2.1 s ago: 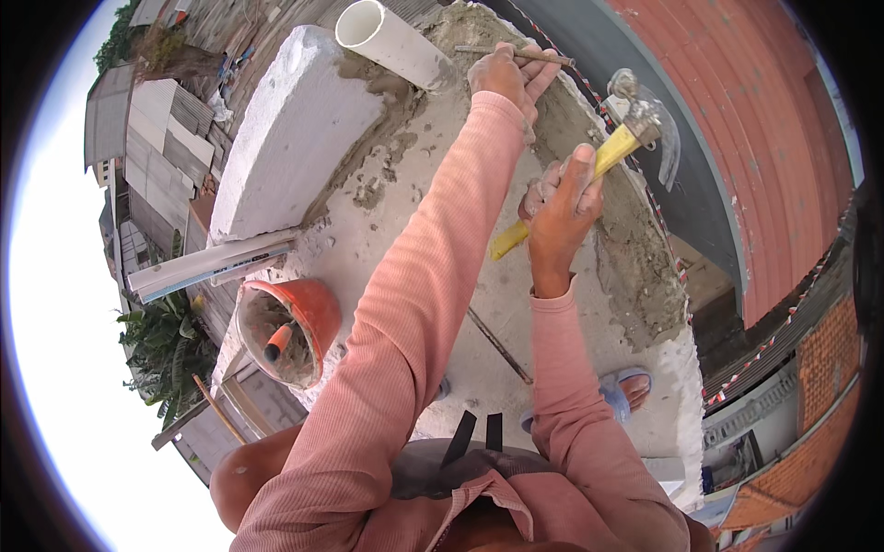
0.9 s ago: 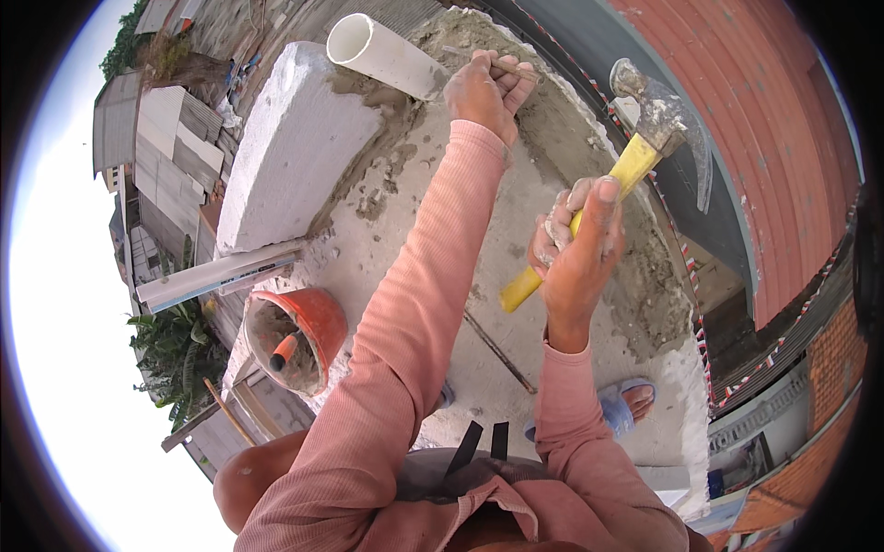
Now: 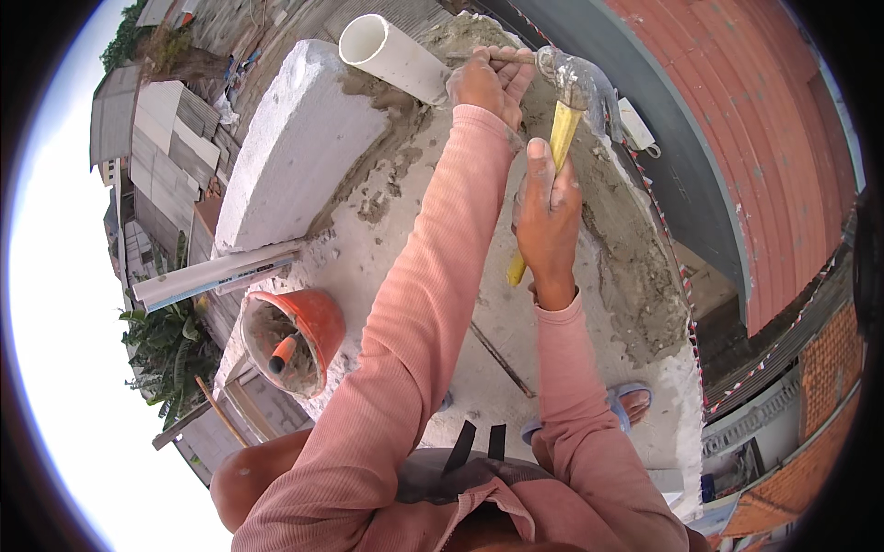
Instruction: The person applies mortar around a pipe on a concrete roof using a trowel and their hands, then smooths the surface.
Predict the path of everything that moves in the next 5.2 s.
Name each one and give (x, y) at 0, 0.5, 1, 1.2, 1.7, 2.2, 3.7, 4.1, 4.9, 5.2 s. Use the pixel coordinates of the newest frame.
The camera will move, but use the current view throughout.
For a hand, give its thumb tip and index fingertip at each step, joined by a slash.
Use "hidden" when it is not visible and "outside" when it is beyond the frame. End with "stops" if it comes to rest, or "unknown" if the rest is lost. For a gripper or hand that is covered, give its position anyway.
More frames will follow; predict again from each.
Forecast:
yellow-handled claw hammer: (559, 145) (646, 187) (618, 164) (643, 176) (657, 204) (629, 220) (572, 365) (605, 366) stops
short metal chisel: (495, 57) (495, 58) (492, 68) (510, 100) (503, 88) (520, 108) (490, 187) (407, 230) (393, 264) (393, 264)
worn orange hacksaw blade: (495, 351) (495, 351) (495, 351) (495, 351) (495, 351) (495, 351) (495, 351) (495, 351) (467, 330) (447, 297)
left hand: (481, 47)/(504, 49) (481, 49)/(504, 51) (480, 59)/(498, 60) (511, 90)/(526, 96) (501, 76)/(517, 81) (527, 102)/(540, 115) (483, 224)/(483, 239) (391, 256)/(378, 255) (331, 319)/(332, 285) (313, 246)/(303, 208)
right hand: (560, 149)/(547, 162) (576, 158)/(551, 170) (580, 160)/(553, 181) (619, 180)/(589, 209) (627, 199)/(588, 222) (613, 198)/(578, 228) (585, 345)/(605, 338) (493, 363)/(497, 349) (484, 342)/(484, 336) (477, 326)/(478, 307)

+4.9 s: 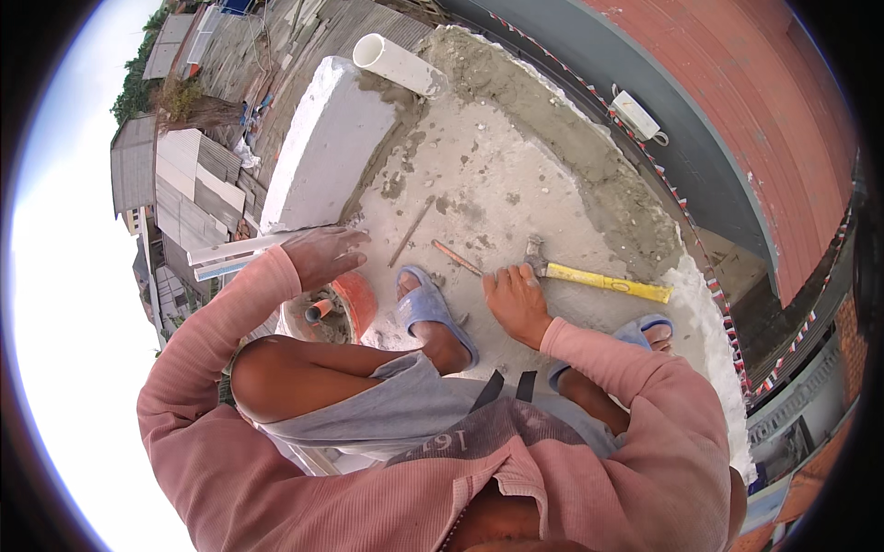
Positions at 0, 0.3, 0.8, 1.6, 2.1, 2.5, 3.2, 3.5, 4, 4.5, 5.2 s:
worn orange hacksaw blade: (478, 270) (454, 236) (475, 143) (505, 152) (482, 75) (472, 97) (467, 90) (464, 90) (459, 86) (454, 80) (449, 73)
left hand: (360, 259)/(361, 239) (345, 175)/(337, 165) (461, 89)/(463, 95) (496, 79)/(517, 90) (426, 25)/(441, 58) (454, 56)/(454, 57) (445, 75)/(448, 73) (446, 77)/(449, 75) (449, 75)/(453, 71) (429, 58)/(441, 54) (508, 227)/(503, 213)
right hand: (499, 290)/(498, 285) (487, 268)/(487, 255) (498, 183)/(481, 189) (532, 129)/(539, 105) (514, 109)/(515, 104) (495, 137)/(485, 114) (499, 138)/(489, 118) (490, 138)/(482, 115) (488, 138)/(482, 115) (481, 127)/(474, 104) (478, 113)/(470, 91)

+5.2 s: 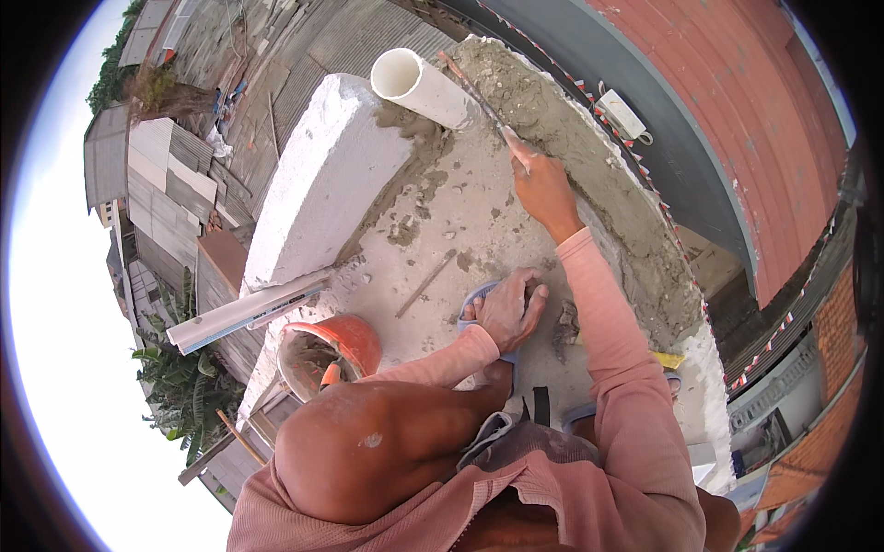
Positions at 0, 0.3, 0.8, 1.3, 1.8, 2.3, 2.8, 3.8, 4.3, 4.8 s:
left hand: (538, 290)/(532, 272) (544, 294)/(538, 275) (541, 295)/(535, 277) (540, 293)/(534, 274) (543, 298)/(539, 279) (546, 297)/(541, 278) (545, 297)/(542, 278) (497, 159)/(503, 117) (485, 190)/(489, 149) (525, 248)/(517, 210)
right hand: (512, 155)/(503, 126) (512, 156)/(502, 128) (511, 161)/(500, 129) (518, 168)/(505, 136) (510, 158)/(501, 128) (509, 155)/(498, 125) (511, 154)/(496, 124) (523, 156)/(533, 171) (516, 154)/(524, 164) (510, 154)/(516, 161)

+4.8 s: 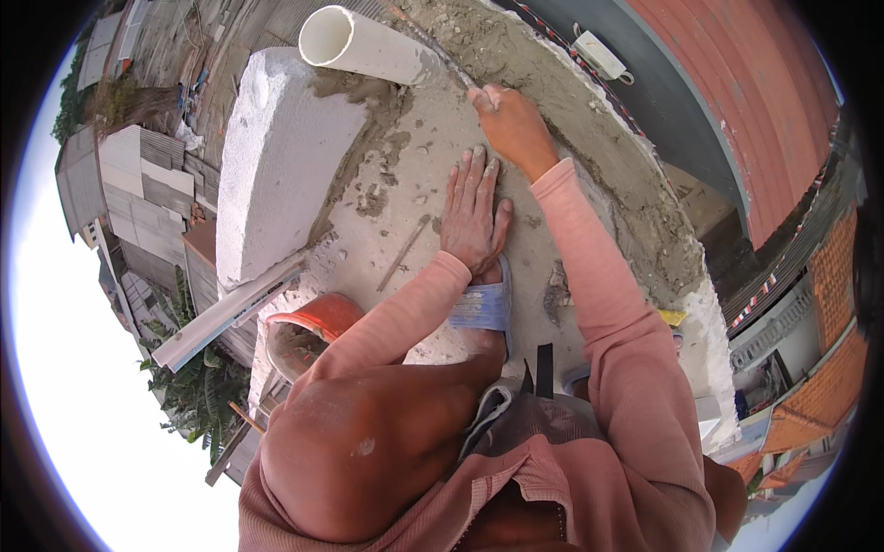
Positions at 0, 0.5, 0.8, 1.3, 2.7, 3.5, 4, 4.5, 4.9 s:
worn orange hacksaw blade: (445, 57) (457, 65) (453, 58) (451, 64) (458, 75) (489, 98) (445, 59) (444, 58) (450, 62)
left hand: (506, 206)/(492, 164) (503, 204)/(492, 165) (501, 204)/(492, 165) (500, 205)/(494, 165) (494, 202)/(490, 163) (479, 119)/(485, 80) stops
right hand: (479, 103)/(487, 110) (495, 119)/(502, 119) (498, 121)/(486, 86) (491, 120)/(480, 90) (494, 139)/(486, 104) (508, 132)/(517, 138) (498, 126)/(506, 137) stops

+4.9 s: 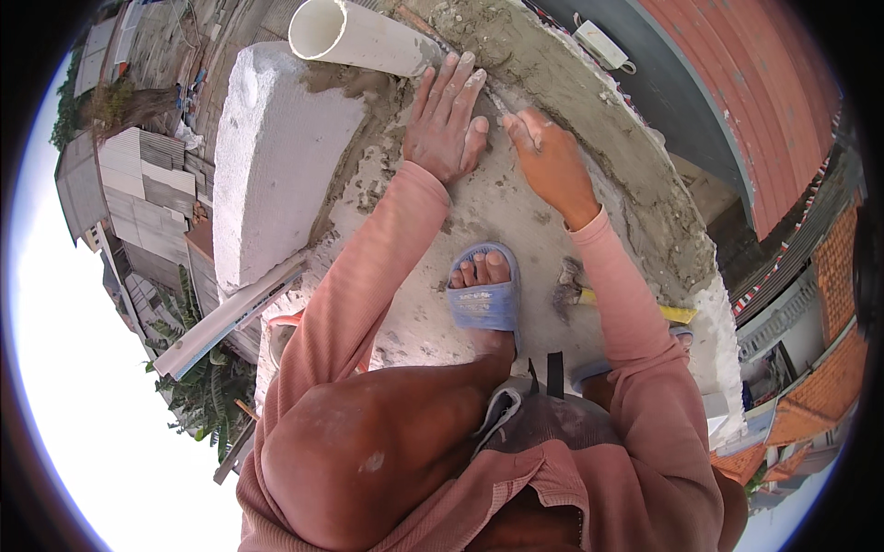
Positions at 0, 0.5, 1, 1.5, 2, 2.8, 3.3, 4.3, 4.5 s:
left hand: (483, 115)/(483, 74) (466, 114)/(454, 94) (463, 109)/(451, 94) (458, 109)/(448, 94) (458, 108)/(448, 94) (453, 107)/(443, 86) (453, 104)/(443, 85) (451, 104)/(440, 92) (454, 107)/(443, 96)
right hand: (506, 118)/(513, 126) (502, 112)/(507, 118) (488, 109)/(495, 114) (492, 113)/(498, 120) (492, 121)/(498, 126) (502, 125)/(490, 88) (496, 123)/(484, 84) (497, 133)/(488, 99) (495, 129)/(485, 93)

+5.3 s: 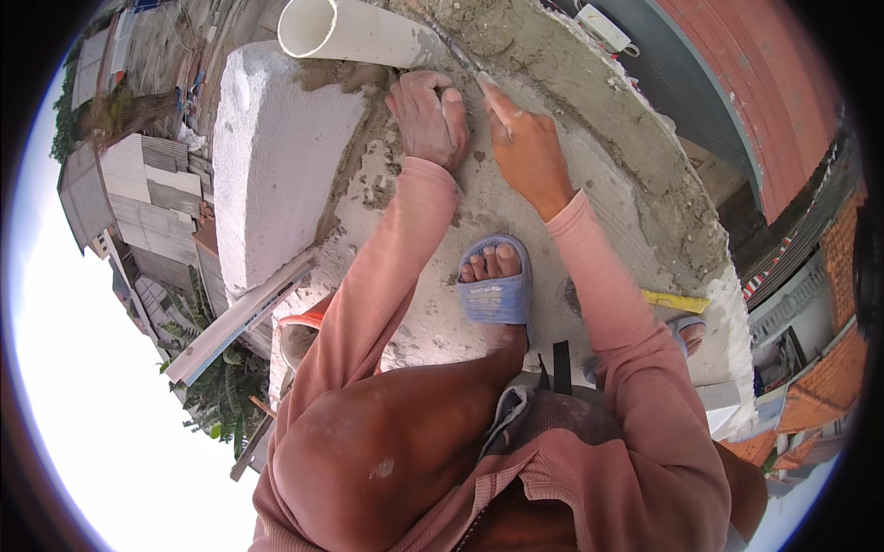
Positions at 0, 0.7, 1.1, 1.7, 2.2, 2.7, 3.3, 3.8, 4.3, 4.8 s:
worn orange hacksaw blade: (456, 50) (456, 48) (461, 50) (437, 28) (445, 37) (447, 44) (440, 29) (449, 46) (442, 40) (438, 35)
right hand: (488, 108)/(478, 73) (498, 116)/(488, 79) (500, 114)/(489, 73) (482, 91)/(468, 57) (477, 90)/(461, 55) (480, 94)/(464, 58) (474, 86)/(462, 49) (479, 96)/(466, 56) (481, 92)/(463, 52) (477, 91)/(463, 50)

